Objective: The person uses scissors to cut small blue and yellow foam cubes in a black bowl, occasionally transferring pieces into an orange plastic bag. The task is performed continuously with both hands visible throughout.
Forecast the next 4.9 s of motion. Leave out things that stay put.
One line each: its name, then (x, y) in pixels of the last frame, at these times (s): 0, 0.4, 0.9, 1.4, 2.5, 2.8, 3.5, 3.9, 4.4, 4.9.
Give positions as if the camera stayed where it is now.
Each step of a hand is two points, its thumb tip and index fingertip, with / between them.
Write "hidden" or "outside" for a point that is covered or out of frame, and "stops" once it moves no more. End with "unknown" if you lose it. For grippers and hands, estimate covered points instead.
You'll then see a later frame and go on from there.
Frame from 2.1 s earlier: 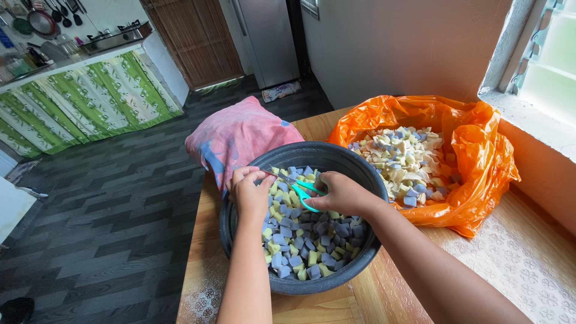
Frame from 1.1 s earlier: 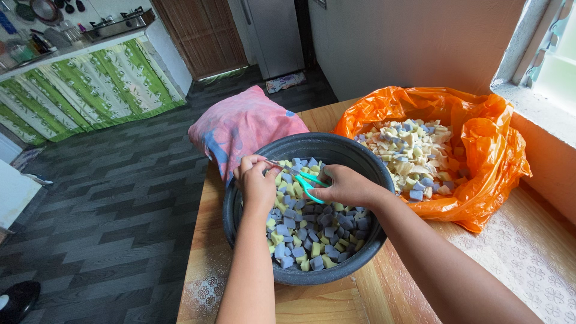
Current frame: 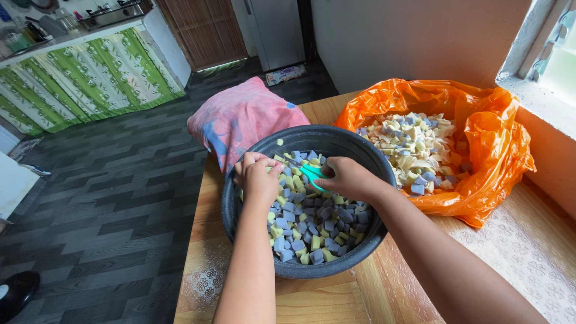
teal-handled scissors: (303, 167) (308, 157) (304, 166) (304, 161) (307, 161) (310, 152) (311, 143) (308, 150) (309, 160) (305, 168)
yellow foam piece: hidden hidden (273, 158) (280, 146) hidden hidden hidden hidden hidden hidden
left hand: (282, 168)/(278, 169) (281, 177)/(279, 173) (269, 154)/(269, 149) (275, 151)/(276, 148) (273, 159)/(268, 158) (299, 188)/(288, 163) (291, 172)/(288, 152) (304, 184)/(300, 160) (284, 155)/(280, 151) (278, 154)/(260, 140)
right hand: (315, 184)/(327, 179) (316, 174)/(330, 172) (315, 185)/(331, 173) (313, 185)/(328, 168) (317, 178)/(331, 173) (317, 171)/(332, 166) (317, 166)/(335, 158) (316, 172)/(334, 163) (315, 177)/(334, 170) (314, 184)/(332, 179)

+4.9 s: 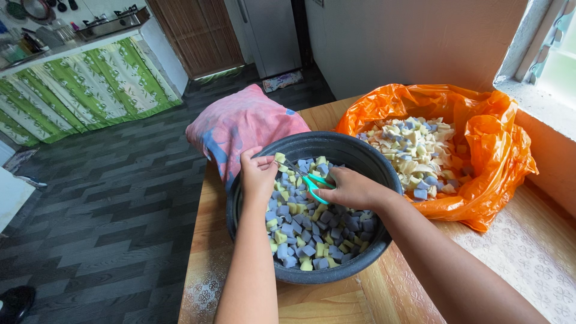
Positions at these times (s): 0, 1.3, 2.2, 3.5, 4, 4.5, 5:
teal-handled scissors: (305, 176) (304, 175) (305, 176) (306, 167) (317, 164) (304, 185) (303, 181)
yellow foam piece: (280, 160) (287, 163) (290, 166) hidden hidden hidden hidden
blue foam piece: hidden hidden hidden hidden (295, 184) (275, 175) (274, 173)
left hand: (277, 163)/(259, 149) (281, 169)/(263, 158) (284, 172)/(268, 156) (302, 236)/(298, 204) (298, 190)/(297, 179) (273, 174)/(269, 171) (280, 178)/(277, 178)
right hand: (315, 193)/(332, 187) (314, 193)/(329, 186) (315, 194)/(328, 188) (313, 185)/(332, 179) (324, 183)/(342, 176) (317, 205)/(331, 192) (316, 203)/(331, 194)

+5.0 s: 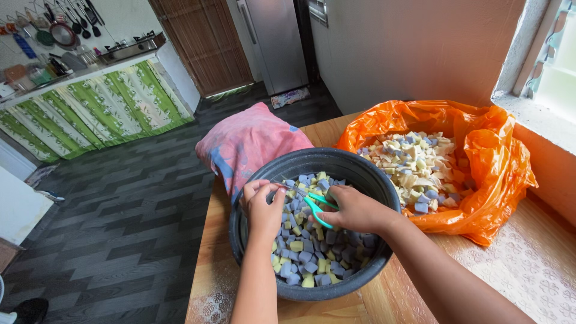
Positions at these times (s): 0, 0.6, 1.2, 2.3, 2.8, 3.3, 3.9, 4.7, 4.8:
teal-handled scissors: (306, 195) (309, 196) (311, 192) (322, 176) (338, 169) (330, 169) (337, 165) (328, 177) (323, 185)
left hand: (283, 192)/(281, 192) (286, 192)/(283, 192) (289, 219)/(292, 216) (295, 189)/(288, 180) (313, 225)/(311, 209) (290, 204)/(287, 189) (284, 203)/(286, 196) (286, 207)/(287, 207) (286, 210)/(287, 207)
right hand: (319, 216)/(334, 208) (320, 215)/(333, 210) (321, 212)/(338, 204) (326, 196)/(344, 193) (332, 183)/(354, 193) (330, 188)/(350, 185) (334, 184)/(355, 192) (330, 196)/(349, 194) (329, 204)/(345, 198)

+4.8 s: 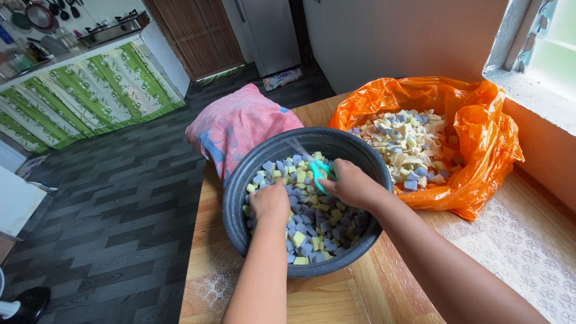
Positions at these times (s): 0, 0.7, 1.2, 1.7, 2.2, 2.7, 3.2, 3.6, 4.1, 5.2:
teal-handled scissors: (312, 163) (302, 176) (300, 180) (299, 183) (306, 163) (309, 157) (299, 180) (300, 176) (300, 179) (305, 155)
yellow foam piece: hidden (268, 160) (280, 167) (285, 172) hidden hidden hidden hidden hidden hidden
left hand: (276, 189)/(278, 187) (268, 165)/(267, 166) (279, 171)/(282, 173) (284, 177)/(288, 179) (270, 170)/(262, 162) (290, 180)/(287, 175) (270, 165)/(271, 162) (279, 169)/(265, 157) (282, 173)/(269, 161) (288, 185)/(286, 180)
right hand: (318, 182)/(335, 175) (308, 196)/(328, 187) (308, 200)/(325, 191) (311, 202)/(322, 196) (313, 183)/(330, 179) (309, 179)/(333, 176) (306, 205)/(326, 191) (306, 200)/(318, 188) (310, 199)/(324, 190) (305, 175)/(326, 174)

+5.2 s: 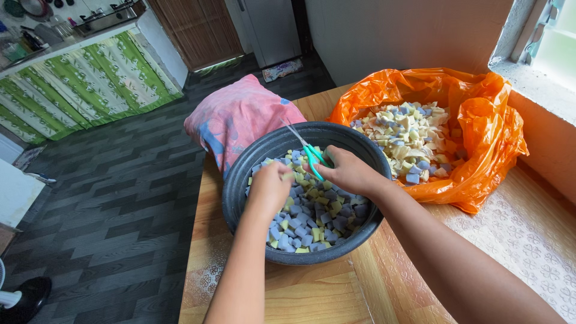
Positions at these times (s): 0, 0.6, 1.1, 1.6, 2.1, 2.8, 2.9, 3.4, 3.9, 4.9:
teal-handled scissors: (307, 148) (300, 172) (299, 174) (301, 176) (302, 175) (307, 158) (311, 146) (308, 162) (302, 170) (312, 147)
left hand: (290, 178)/(288, 172) (277, 163)/(274, 158) (277, 167)/(263, 161) (281, 170)/(267, 164) (284, 170)/(271, 164) (282, 170)/(270, 162) (294, 186)/(286, 181) (273, 160)/(270, 157) (276, 163)/(279, 161) (297, 179)/(291, 166)
right hand: (307, 168)/(328, 167) (302, 198)/(321, 181) (308, 194)/(325, 182) (309, 195)/(325, 185) (308, 199)/(327, 186) (310, 180)/(335, 171) (305, 170)/(334, 161) (307, 186)/(334, 176) (301, 199)/(326, 175) (308, 168)/(336, 166)

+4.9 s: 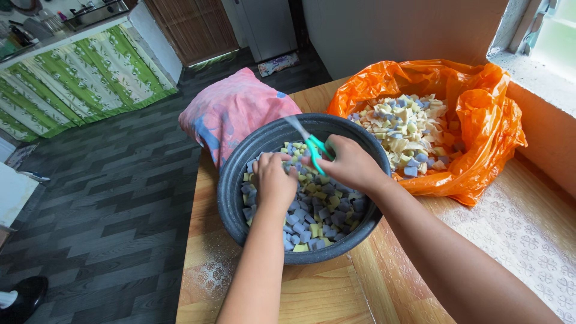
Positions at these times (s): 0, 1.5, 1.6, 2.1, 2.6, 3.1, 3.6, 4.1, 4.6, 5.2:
teal-handled scissors: (309, 140) hidden (295, 167) (281, 148) (297, 164) (297, 166) (299, 168) (330, 138) (335, 135) (330, 167)
blue foam piece: hidden (278, 109) (269, 112) (263, 120) (278, 147) (282, 161) (286, 164) hidden hidden hidden
handful of blue and yellow foam cubes: hidden hidden hidden hidden hidden hidden hidden hidden (295, 154) (358, 89)
left hand: (294, 172)/(287, 159) (275, 107)/(277, 108) (269, 111)/(270, 110) (256, 117)/(260, 117) (273, 150)/(263, 140) (276, 158)/(257, 149) (282, 163)/(264, 152) (318, 207)/(314, 156) (294, 168)/(298, 159) (368, 96)/(368, 84)
right hand: (305, 161)/(333, 159) (295, 172)/(303, 143) (293, 168)/(302, 137) (295, 172)/(294, 136) (304, 183)/(313, 148) (304, 185)/(316, 154) (305, 185)/(320, 158) (327, 157)/(350, 135) (334, 157)/(354, 139) (339, 183)/(347, 161)

